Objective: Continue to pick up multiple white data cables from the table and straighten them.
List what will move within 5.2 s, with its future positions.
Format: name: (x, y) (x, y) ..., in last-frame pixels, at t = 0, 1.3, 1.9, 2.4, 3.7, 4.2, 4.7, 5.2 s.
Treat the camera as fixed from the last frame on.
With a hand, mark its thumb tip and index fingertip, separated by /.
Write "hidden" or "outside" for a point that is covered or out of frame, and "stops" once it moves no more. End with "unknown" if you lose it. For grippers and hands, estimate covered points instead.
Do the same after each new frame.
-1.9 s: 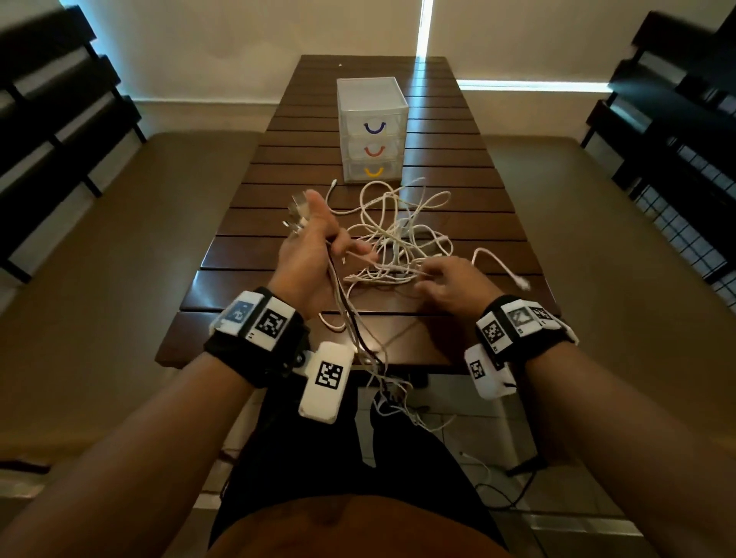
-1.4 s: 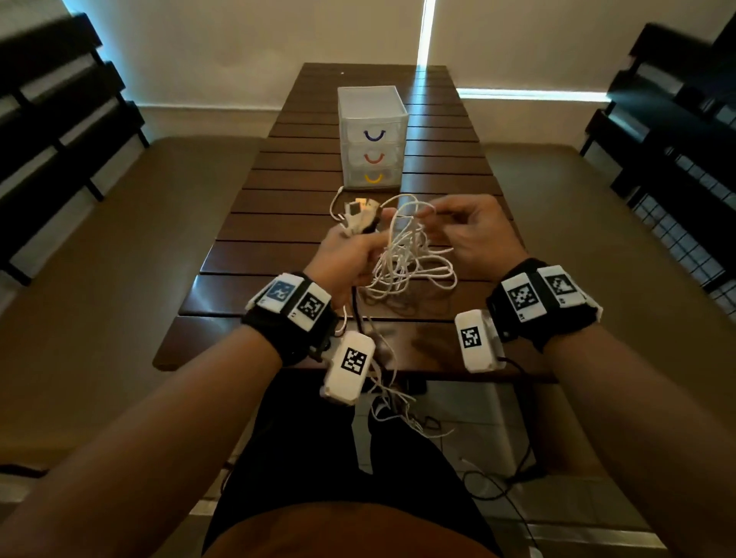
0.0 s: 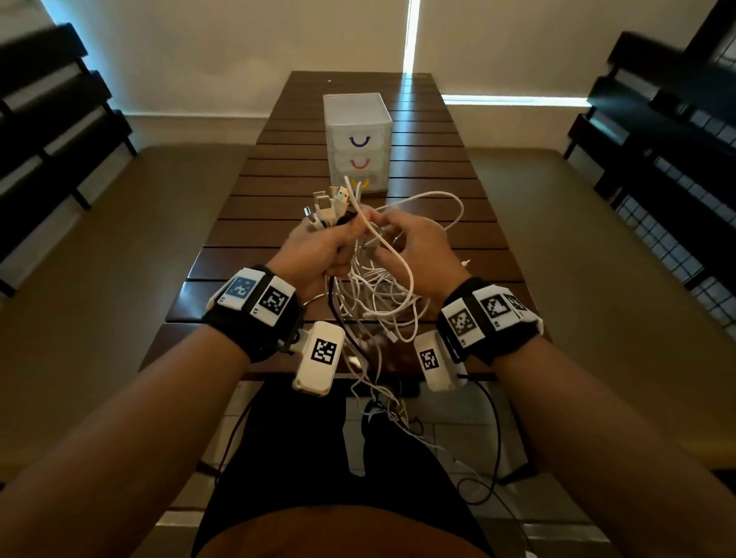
bundle of USB cables: (331, 230) (330, 227) (312, 221) (324, 231) (437, 255) (495, 284) (489, 272) (569, 310)
tangle of white cables: (379, 288) (359, 287) stops
white data cable: (397, 247) (482, 152) (396, 226) (389, 184) (533, 391) (542, 338) (551, 334) (590, 421)
left hand: (367, 213)/(378, 220) (354, 218)/(348, 230) (330, 222)/(325, 232) (344, 238)/(347, 241) (468, 237)/(468, 277) (515, 293)/(518, 308) (517, 259)/(530, 291) (600, 292)/(602, 336)
right hand: (365, 244)/(368, 232) (511, 165)/(480, 133) (482, 121)/(460, 70) (384, 160)/(376, 176) (603, 377)/(590, 388) (530, 344)/(529, 345) (584, 379)/(574, 380) (600, 412)/(586, 395)

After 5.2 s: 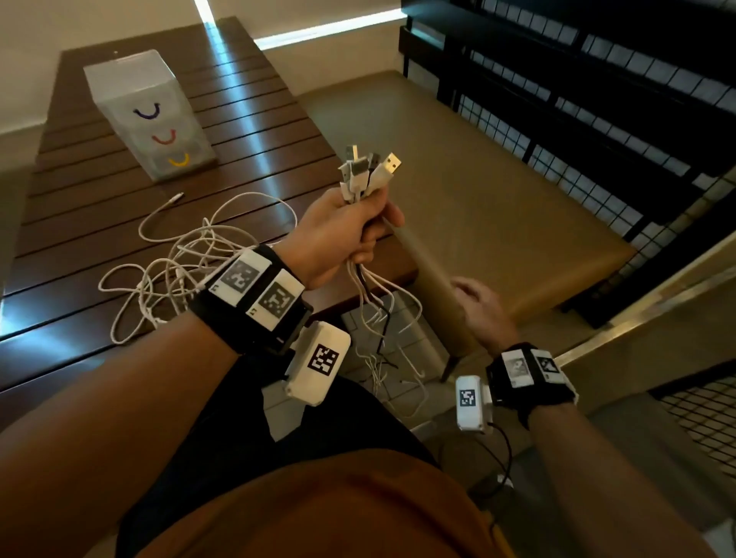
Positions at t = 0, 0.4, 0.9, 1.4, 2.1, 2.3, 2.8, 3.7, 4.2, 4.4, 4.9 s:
bundle of USB cables: (363, 213) (369, 199) (384, 228) (385, 266) (304, 250) (208, 222) (44, 322) (91, 316) (108, 291) (89, 296) (42, 297)
tangle of white cables: (184, 265) (184, 265) (184, 265) (184, 265) (184, 265) (184, 265) (184, 265) (98, 296) (56, 297) (84, 292) (31, 271)
white data cable: hidden hidden hidden hidden hidden hidden hidden (135, 279) (126, 219) (97, 230) (22, 230)
left hand: (383, 186)/(395, 225) (383, 152)/(393, 186) (412, 194)/(430, 222) (410, 244)/(417, 257) (328, 223)/(331, 238) (214, 156)/(224, 191) (3, 246)/(66, 269) (131, 291)/(135, 281) (131, 260)/(143, 260) (104, 263)/(115, 261) (47, 250)/(61, 250)
right hand: (455, 290)/(445, 281) (371, 295)/(391, 323) (435, 384)/(426, 362) (379, 187)/(356, 217) (281, 143)/(263, 176) (234, 184)/(195, 205) (190, 334)/(211, 372) (138, 281)/(120, 290) (134, 269)/(120, 236) (179, 282)/(160, 271) (158, 264)/(137, 215)

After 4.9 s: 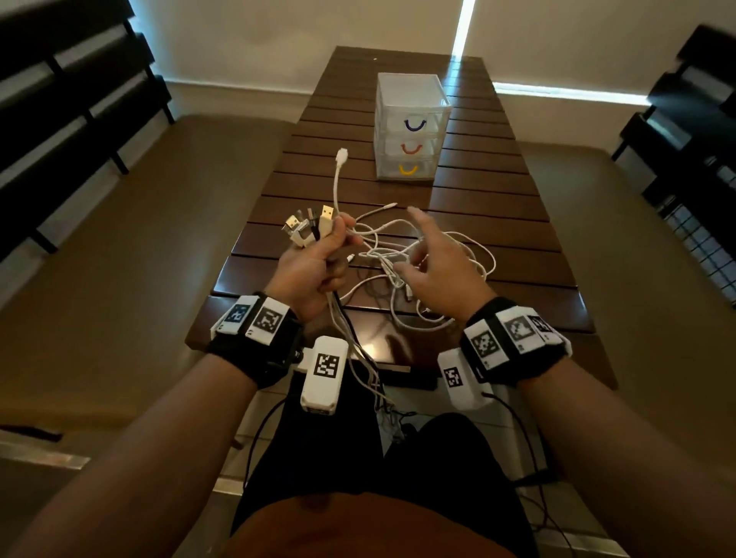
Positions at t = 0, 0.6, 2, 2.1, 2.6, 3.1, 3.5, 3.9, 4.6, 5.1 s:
bundle of USB cables: (320, 253) (373, 252) (366, 256) (358, 253) (378, 272) (385, 261) (360, 255) (377, 251) (350, 238) (401, 256)
white data cable: (338, 198) (479, 187) (453, 159) (482, 157) (456, 170) (433, 243) (527, 167) (427, 244) (514, 232) (455, 273)
left hand: (342, 220)/(353, 224) (403, 248)/(415, 260) (385, 260)/(391, 270) (381, 251)/(387, 264) (400, 276)/(400, 285) (410, 269)/(404, 276) (385, 260)/(375, 268) (406, 252)/(393, 263) (377, 234)/(375, 238) (442, 245)/(438, 245)
right hand: (395, 263)/(399, 215) (448, 157)/(437, 162) (484, 132)/(466, 141) (499, 152)/(499, 139) (468, 156)/(450, 176) (419, 238)/(421, 242) (544, 155)/(524, 159) (413, 242)/(408, 242) (521, 194)/(511, 199) (460, 281)/(453, 280)

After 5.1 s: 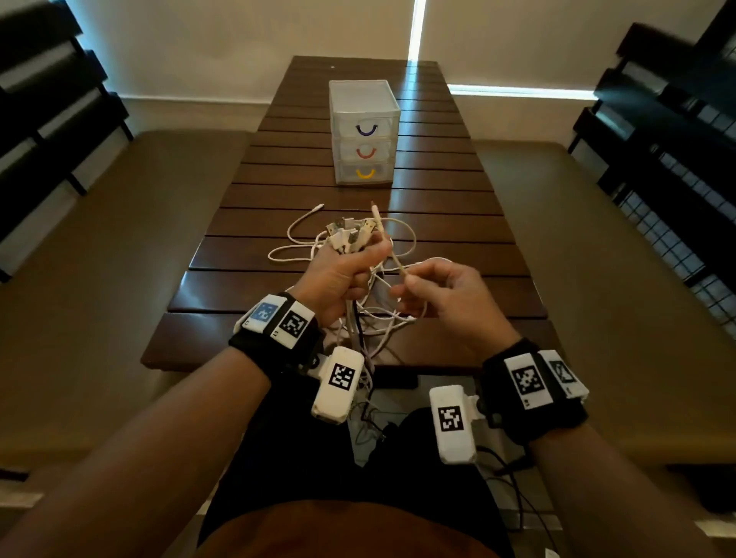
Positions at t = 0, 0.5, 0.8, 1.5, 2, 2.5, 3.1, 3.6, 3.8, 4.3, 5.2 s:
bundle of USB cables: (350, 259) (325, 254) (323, 255) (549, 225) (669, 266) (659, 248) (711, 268) (656, 319) (652, 328) (631, 337) (565, 339)
white data cable: (403, 272) (435, 260) (457, 226) (579, 378) (656, 387) (603, 382) hidden hidden hidden hidden hidden
left hand: (387, 245)/(385, 245) (354, 217)/(347, 245) (348, 218)/(355, 245) (629, 146)/(624, 202) outside outside outside outside outside (706, 319)/(721, 340) (597, 309)/(605, 320)
right hand: (407, 279)/(401, 278) (448, 265)/(460, 241) (472, 243)/(466, 252) (668, 415)/(662, 412) (531, 397)/(525, 374) (562, 384)/(577, 388) (546, 365)/(543, 372) (594, 460)/(589, 415) (560, 392)/(562, 388) (575, 454)/(568, 405) (622, 264)/(581, 261)

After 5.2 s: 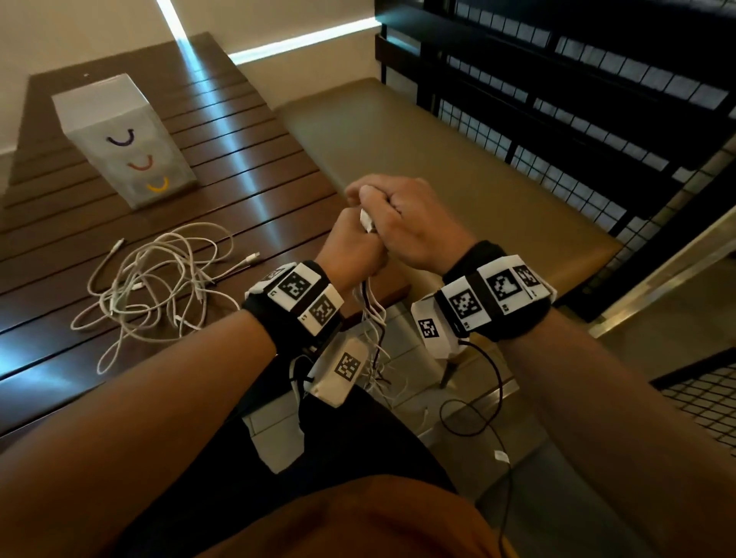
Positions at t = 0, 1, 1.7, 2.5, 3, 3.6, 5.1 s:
bundle of USB cables: (368, 270) (161, 271) (65, 378) (113, 320) (124, 285) (111, 276) (170, 313)
tangle of white cables: (159, 285) (159, 285) (138, 295) (153, 262) (144, 271) stops
white data cable: hidden hidden hidden (169, 240) (127, 209) (149, 259) (164, 196)
left hand: (387, 229)/(393, 237) (118, 189)/(132, 242) (39, 305)/(26, 357) (154, 275)/(143, 289) (113, 232)/(134, 238) (114, 221)/(133, 220) (199, 296)/(212, 299)
right hand: (367, 185)/(346, 194) (246, 298)/(265, 337) (195, 293)/(181, 288) (174, 236)/(159, 237) (152, 230)/(128, 221) (201, 232)/(169, 229) (164, 177)/(167, 198)

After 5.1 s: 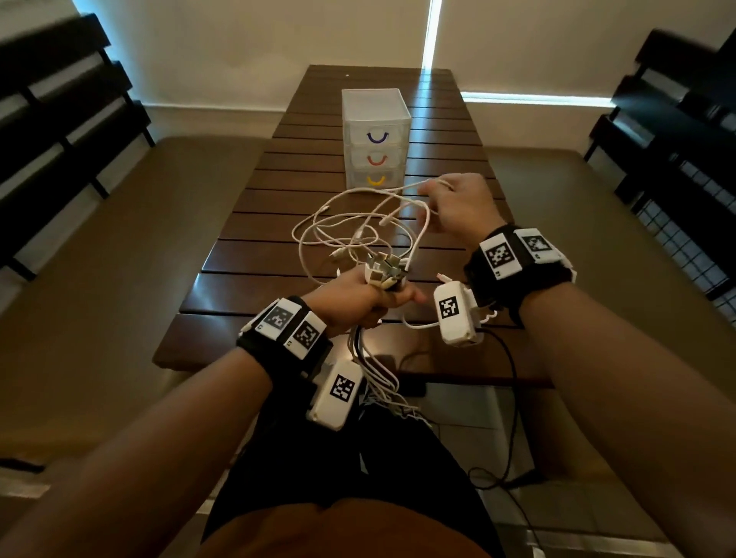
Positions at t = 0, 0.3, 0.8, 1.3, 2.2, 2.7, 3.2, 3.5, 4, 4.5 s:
bundle of USB cables: (377, 293) (378, 289) (345, 264) (365, 269) (528, 280) (596, 336) (567, 303) (551, 296) (574, 335) (522, 338)
white data cable: (423, 201) (419, 277) (413, 295) (419, 297) (592, 365) hidden hidden hidden hidden hidden
left hand: (406, 292)/(413, 300) (407, 285)/(415, 294) (362, 226)/(376, 233) (400, 247)/(397, 246) (586, 243)/(594, 247) (653, 289)/(650, 328) (646, 229)/(644, 270) (639, 193)/(640, 236) (638, 292)/(615, 331) (550, 300)/(569, 302)
right hand: (426, 185)/(418, 202) (392, 238)/(407, 218) (406, 295)/(396, 299) (389, 278)/(386, 287) (597, 381)/(586, 386) (602, 370)/(606, 319) (523, 393)/(538, 412) (530, 464)/(540, 465) (619, 349)/(596, 350) (535, 251)/(528, 275)

